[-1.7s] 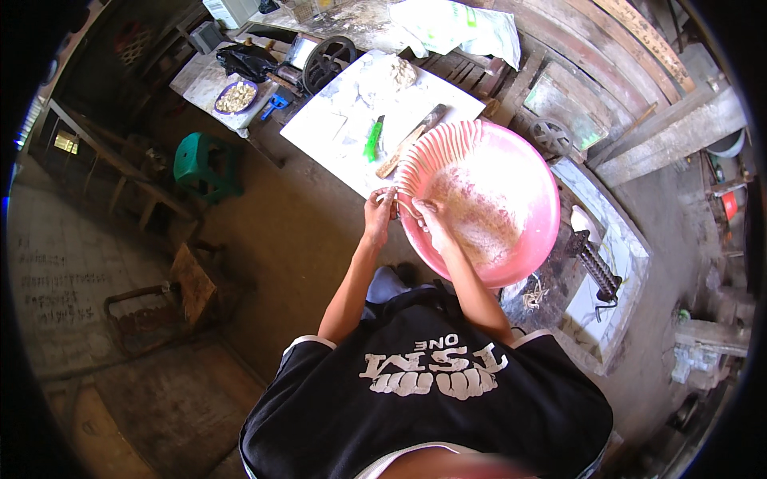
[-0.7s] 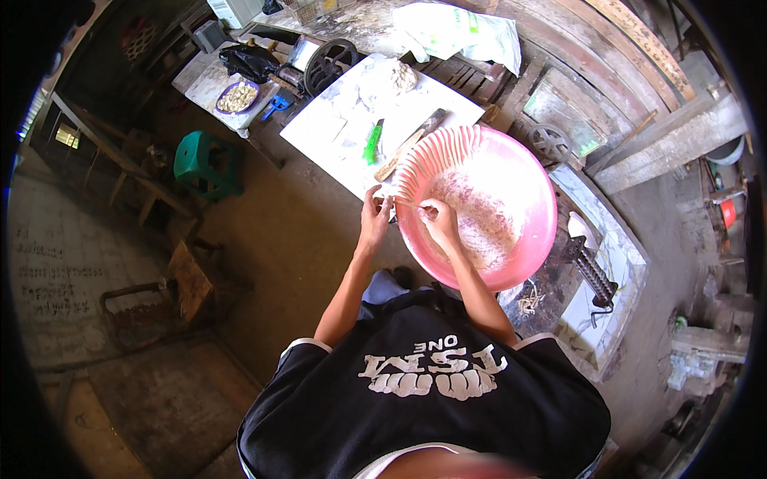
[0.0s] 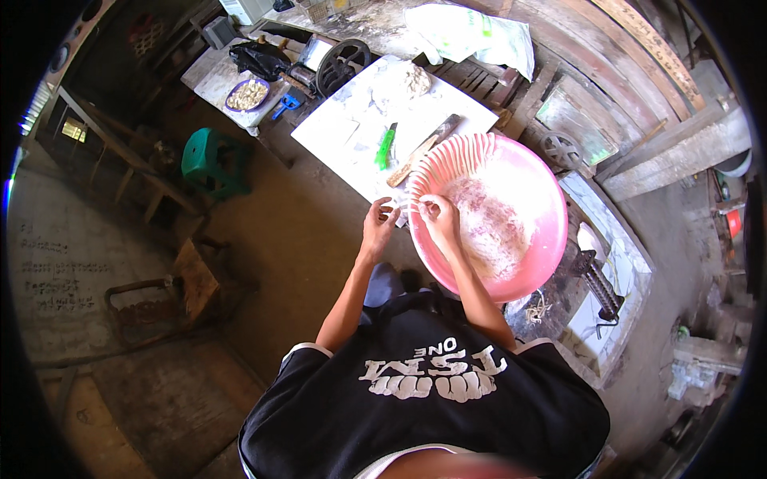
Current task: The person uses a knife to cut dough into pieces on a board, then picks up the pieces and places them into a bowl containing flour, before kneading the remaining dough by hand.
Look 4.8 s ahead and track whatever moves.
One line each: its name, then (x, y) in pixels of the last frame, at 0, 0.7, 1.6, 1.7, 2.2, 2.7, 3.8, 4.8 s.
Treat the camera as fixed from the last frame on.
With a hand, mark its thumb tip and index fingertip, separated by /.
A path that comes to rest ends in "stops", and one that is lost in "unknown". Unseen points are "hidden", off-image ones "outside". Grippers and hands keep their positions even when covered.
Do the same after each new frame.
thin dough strip: hidden hidden hidden hidden hidden (408, 188) (426, 195) (428, 211)
left hand: (398, 213)/(389, 202) (386, 203)/(384, 188) (399, 225)/(405, 206) (399, 225)/(405, 206) (397, 220)/(404, 202) (400, 208)/(407, 190) (420, 212)/(428, 200) (413, 211)/(417, 216)
right hand: (422, 210)/(423, 205) (407, 195)/(412, 186) (421, 210)/(425, 203) (422, 210)/(426, 204) (424, 202)/(425, 200) (413, 194)/(415, 191) (431, 200)/(434, 197) (440, 216)/(441, 214)

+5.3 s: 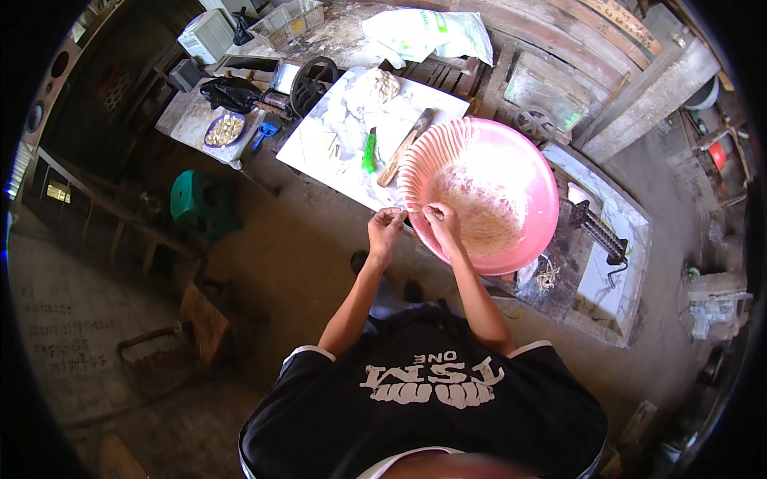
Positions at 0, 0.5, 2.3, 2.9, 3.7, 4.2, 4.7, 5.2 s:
thin dough strip: hidden hidden (409, 209) (445, 197) (428, 210) (400, 211) stops
left hand: (403, 215)/(402, 215) (386, 217)/(383, 214) (392, 223)/(394, 218) (416, 225)/(414, 219) (401, 233)/(396, 219) (394, 216)/(397, 212) (395, 218)/(400, 218) (395, 217)/(390, 213)
right hand: (424, 214)/(425, 214) (431, 199)/(434, 192) (413, 216)/(414, 210) (453, 207)/(456, 199) (433, 215)/(432, 207) (417, 211)/(411, 200) (418, 215)/(411, 205) (425, 220)/(420, 209)

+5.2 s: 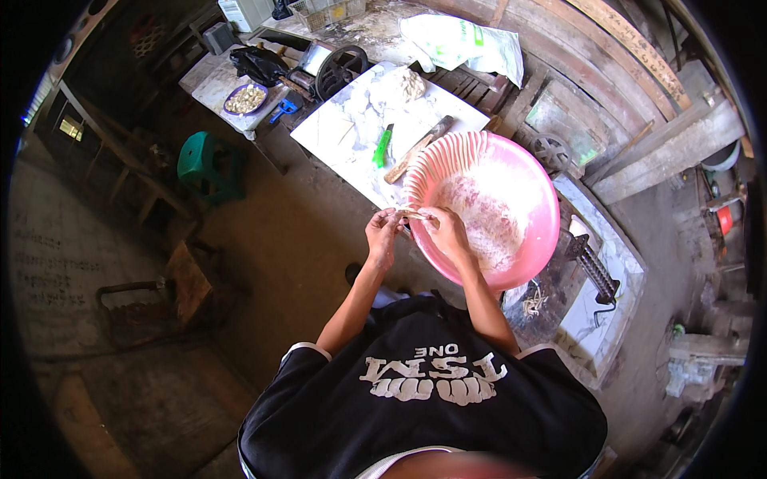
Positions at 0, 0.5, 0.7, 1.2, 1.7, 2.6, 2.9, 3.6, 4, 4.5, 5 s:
thin dough strip: hidden hidden hidden hidden hidden hidden hidden (412, 210) (408, 202) (399, 193) (412, 213)
left hand: (398, 217)/(394, 213) (398, 221)/(391, 217) (394, 221)/(388, 218) (375, 213)/(374, 214) (379, 196)/(374, 188) (394, 224)/(400, 207) (394, 220)/(398, 206) (409, 224)/(412, 214) (405, 218)/(408, 215) (397, 208)/(406, 205) (396, 235)/(400, 230)
right hand: (428, 226)/(424, 215) (426, 227)/(423, 216) (428, 227)/(426, 217) (409, 208)/(410, 201) (402, 200)/(406, 195) (420, 216)/(421, 211) (424, 213)/(422, 210) (414, 217)/(414, 213) (414, 204)/(413, 199) (401, 194)/(405, 193) (412, 214)/(414, 207)

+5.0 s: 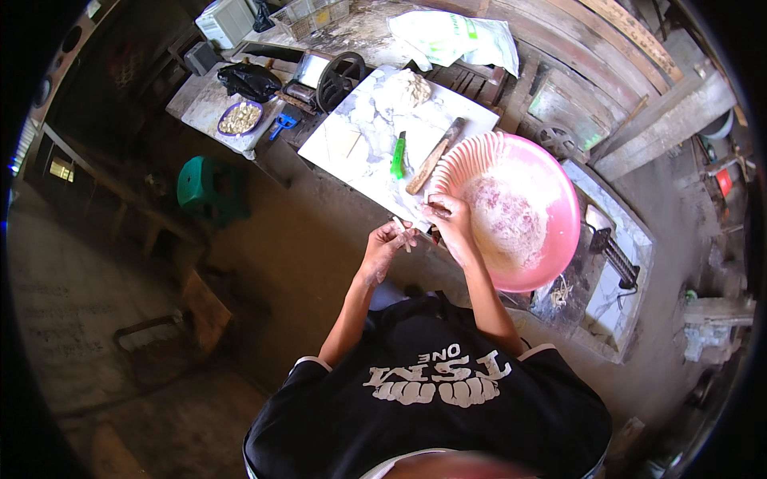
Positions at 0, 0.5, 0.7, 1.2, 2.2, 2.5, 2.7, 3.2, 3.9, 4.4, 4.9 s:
thin dough strip: (423, 212) (439, 222) (441, 219) (423, 217) (417, 217) hidden hidden hidden hidden hidden hidden
thin dough strip: (399, 226) (410, 222) (414, 219) (404, 219) (403, 223) (425, 217) (423, 215) (416, 221) (416, 225) (420, 237) hidden
left hand: (410, 235)/(413, 230) (422, 232)/(424, 233) (426, 228)/(428, 229) (410, 223)/(410, 222) (407, 227)/(412, 228) (431, 225)/(433, 227) (418, 226)/(422, 225) (399, 228)/(401, 228) (400, 235)/(399, 231) (383, 238)/(383, 235) (376, 219)/(377, 217)
right hand: (423, 212)/(424, 205) (451, 224)/(453, 220) (452, 220)/(455, 214) (437, 218)/(441, 211) (430, 211)/(429, 213) (426, 211)/(423, 214) (433, 210)/(432, 209) (430, 219)/(431, 220) (431, 226)/(433, 223) (425, 205)/(424, 203) (408, 206)/(409, 200)

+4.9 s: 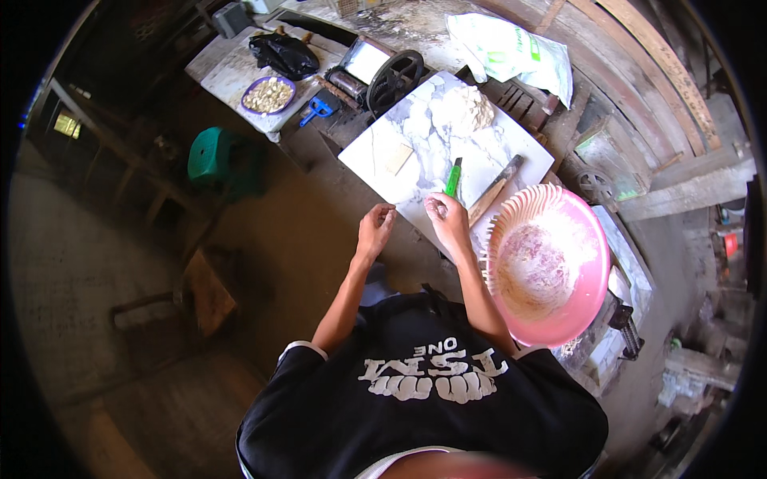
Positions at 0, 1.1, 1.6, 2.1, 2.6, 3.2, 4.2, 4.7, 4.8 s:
thin dough strip: hidden hidden hidden hidden (424, 194) (425, 182) (465, 247) (461, 247) (457, 246)
thin dough strip: hidden hidden hidden hidden hidden (416, 200) (452, 246) (438, 245) (434, 242)
left hand: (393, 217)/(393, 214) (418, 209)/(418, 189) (411, 205)/(412, 186) (408, 202)/(408, 183) (413, 200)/(416, 183) (419, 196)/(425, 198) (452, 259)/(458, 256) (442, 256)/(444, 252) (439, 254)/(441, 251)
right hand: (428, 209)/(430, 203) (433, 205)/(442, 193) (434, 198)/(436, 194) (433, 194)/(433, 192) (428, 199)/(428, 197) (431, 182)/(430, 175) (472, 244)/(479, 235) (473, 245)/(476, 241) (470, 245)/(474, 239)

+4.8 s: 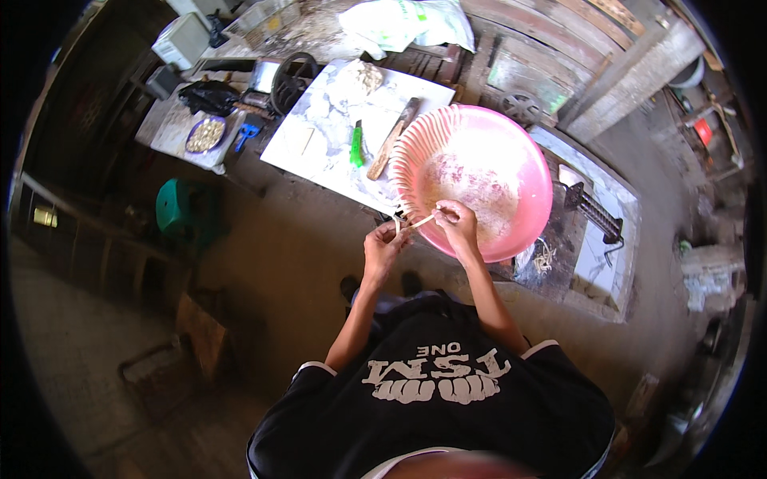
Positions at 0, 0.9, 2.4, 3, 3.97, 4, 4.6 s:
thin dough strip: (397, 224) (385, 219) (417, 219) (411, 220) (421, 231) (421, 231) hidden
left hand: (407, 235)/(408, 231) (397, 225)/(394, 226) (402, 232)/(404, 228) (395, 230)/(394, 229) (368, 228)/(366, 230) (368, 228)/(366, 230) (371, 202)/(364, 184)
right hand: (435, 217)/(437, 211) (423, 219)/(424, 214) (424, 216)/(424, 210) (427, 218)/(425, 212) (412, 198)/(414, 195) (411, 198)/(413, 195) (389, 193)/(393, 182)

